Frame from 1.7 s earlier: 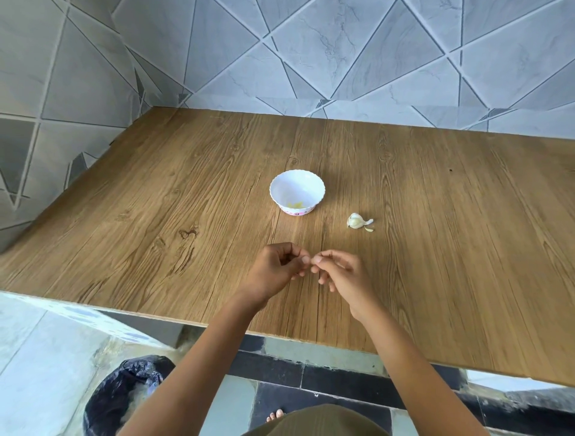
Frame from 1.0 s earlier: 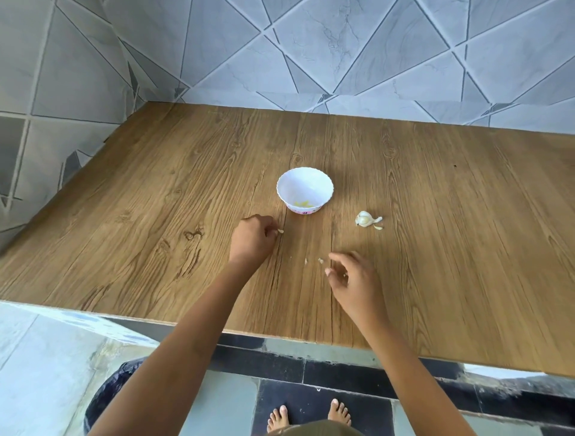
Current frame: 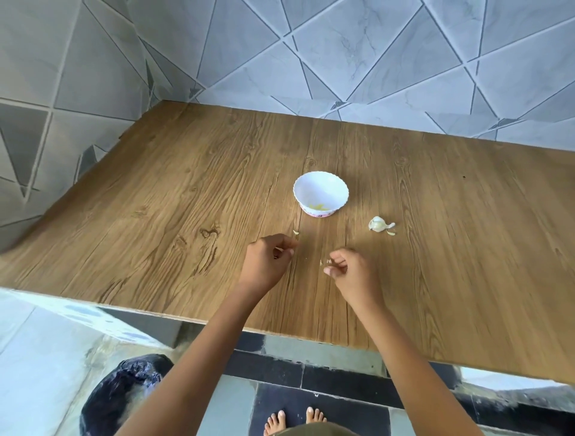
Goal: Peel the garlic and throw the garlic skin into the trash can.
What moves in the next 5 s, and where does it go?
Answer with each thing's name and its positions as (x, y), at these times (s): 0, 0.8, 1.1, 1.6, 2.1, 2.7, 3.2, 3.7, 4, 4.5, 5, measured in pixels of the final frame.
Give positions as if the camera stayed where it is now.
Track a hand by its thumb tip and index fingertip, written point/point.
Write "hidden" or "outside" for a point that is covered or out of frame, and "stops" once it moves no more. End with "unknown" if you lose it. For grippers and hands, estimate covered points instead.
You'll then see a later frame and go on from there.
papery garlic skin bits: (328, 262) (320, 252) (316, 257) (298, 268) (309, 271) (297, 273) (270, 266) (276, 270) (267, 268) (266, 274) (299, 271)
left hand: (288, 249)/(295, 244) (306, 246)/(319, 250) (312, 243)/(325, 247) (297, 247)/(316, 247) (309, 250)/(323, 252) (297, 254)/(312, 256) (270, 248)/(288, 246) (275, 250)/(293, 248) (267, 249)/(286, 247) (264, 254)/(282, 253) (299, 254)/(310, 256)
right hand: (328, 268)/(329, 256) (326, 250)/(322, 253) (324, 255)/(321, 253) (333, 269)/(336, 269) (321, 259)/(316, 258) (307, 264)/(307, 264) (336, 271)/(329, 261) (316, 294)/(321, 282) (299, 282)/(304, 271) (306, 263)/(307, 264) (311, 260)/(306, 259)

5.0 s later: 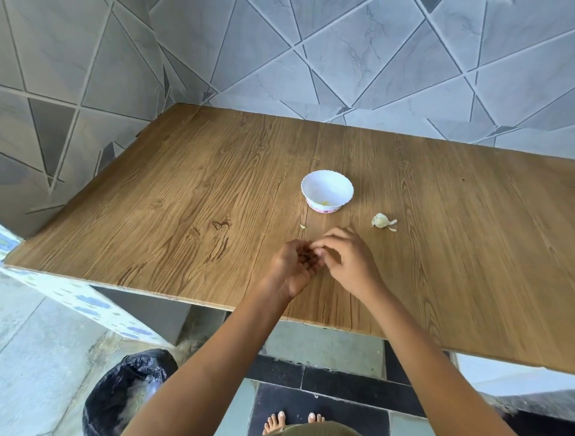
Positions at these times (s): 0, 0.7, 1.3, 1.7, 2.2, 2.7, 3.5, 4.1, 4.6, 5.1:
papery garlic skin bits: (306, 260) (303, 274) (57, 426) hidden hidden hidden hidden hidden hidden hidden
left hand: (307, 244)/(318, 246) (303, 255)/(317, 251) (50, 403)/(57, 390) (28, 418)/(32, 408) (112, 415)/(124, 404) (107, 413)/(120, 401) (50, 414)/(43, 409) (81, 362)/(60, 327) (293, 279)/(287, 247) (300, 227)/(302, 224)
right hand: (318, 251)/(314, 249) (345, 252)/(339, 249) (107, 364)/(97, 363) (67, 381)/(62, 383) (132, 392)/(126, 397) (118, 416)/(117, 408) (79, 377)/(81, 361) (122, 359)/(149, 319) (352, 297)/(363, 276) (373, 268)/(381, 254)

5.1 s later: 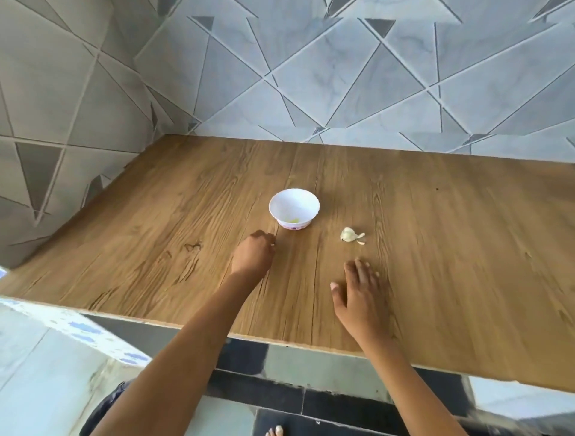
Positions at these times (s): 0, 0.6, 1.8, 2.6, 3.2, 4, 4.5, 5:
small garlic clove: (361, 242) (361, 242) (358, 244) (317, 266) (311, 267) (310, 272) (310, 277) (314, 279)
left hand: (267, 244)/(271, 241) (292, 204)/(292, 211) (360, 238)/(363, 236) (312, 265)/(320, 263) (311, 266)/(313, 263) (307, 271)/(308, 270) (310, 275)/(308, 276) (312, 278)/(314, 281)
right hand: (335, 282)/(349, 267) (334, 276)/(348, 270) (388, 268)/(404, 252) (333, 286)/(341, 261) (324, 287)/(330, 275) (323, 280)/(323, 268) (312, 277)/(311, 279) (315, 277)/(314, 279)

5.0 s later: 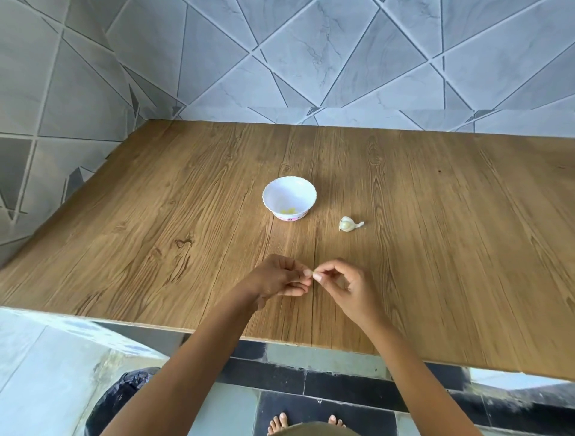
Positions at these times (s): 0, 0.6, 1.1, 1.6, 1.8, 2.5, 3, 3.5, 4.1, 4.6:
small garlic clove: (313, 274) (315, 266) (316, 270) (313, 266) (311, 267) (312, 265) (313, 259) (312, 263) stops
papery garlic skin bits: hidden hidden hidden (317, 258) hidden hidden hidden hidden (311, 275) (311, 275)
left hand: (311, 273)/(313, 276) (312, 264)/(315, 264) (309, 266)/(317, 270) (307, 263)/(308, 266) (307, 263)/(309, 272) (312, 264)/(312, 265) (309, 259)/(312, 258) (308, 262)/(311, 264) (295, 265)/(304, 259) (310, 267)/(309, 265)
right hand: (314, 273)/(313, 275) (318, 266)/(314, 264) (318, 268)/(310, 270) (315, 268)/(314, 262) (314, 269)/(312, 265) (317, 266)/(315, 263) (319, 263)/(314, 267) stops

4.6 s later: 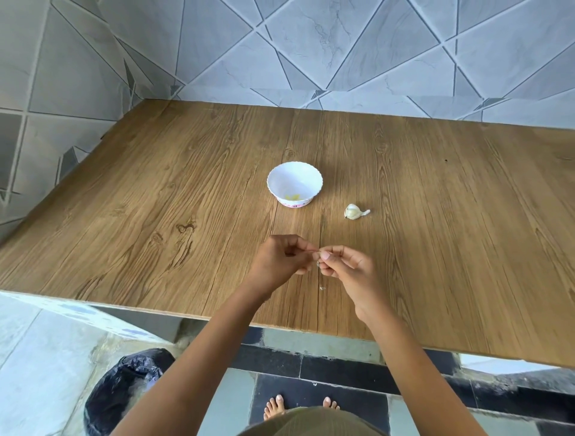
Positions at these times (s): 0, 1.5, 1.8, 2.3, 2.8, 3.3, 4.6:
small garlic clove: (319, 255) (273, 232) stops
papery garlic skin bits: (319, 265) (319, 265) (318, 269) (318, 276) (299, 265) (302, 270) (234, 273)
left hand: (317, 255)/(316, 252) (279, 255)/(284, 250) (284, 257)/(288, 254) (286, 264)/(292, 262) (297, 248)/(312, 258) (299, 253)/(314, 254) (239, 253)/(254, 249)
right hand: (320, 254)/(317, 253) (319, 256)/(307, 238) (318, 284)/(310, 262) (326, 276)/(322, 278) (306, 262)/(296, 261) (313, 262)/(305, 255) (283, 249)/(279, 250)

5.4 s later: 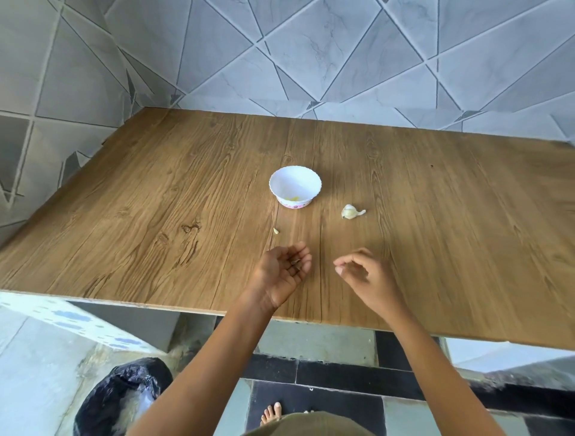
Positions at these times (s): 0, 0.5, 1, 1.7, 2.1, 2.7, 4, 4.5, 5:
papery garlic skin bits: (294, 267) (291, 273) (316, 268) (306, 267) (164, 337) hidden hidden hidden hidden
left hand: (290, 251)/(308, 248) (291, 258)/(309, 254) (313, 250)/(329, 250) (305, 252)/(323, 248) (159, 318)/(170, 306) outside (96, 413)/(107, 406) (88, 425)/(96, 412) (40, 420)/(44, 413)
right hand: (336, 269)/(334, 267) (332, 273)/(333, 274) (331, 253)/(327, 255) (335, 250)/(330, 244) (206, 298)/(195, 288) (21, 403)/(18, 396) (95, 421)/(92, 418) (99, 405)/(108, 402) (59, 405)/(64, 391)

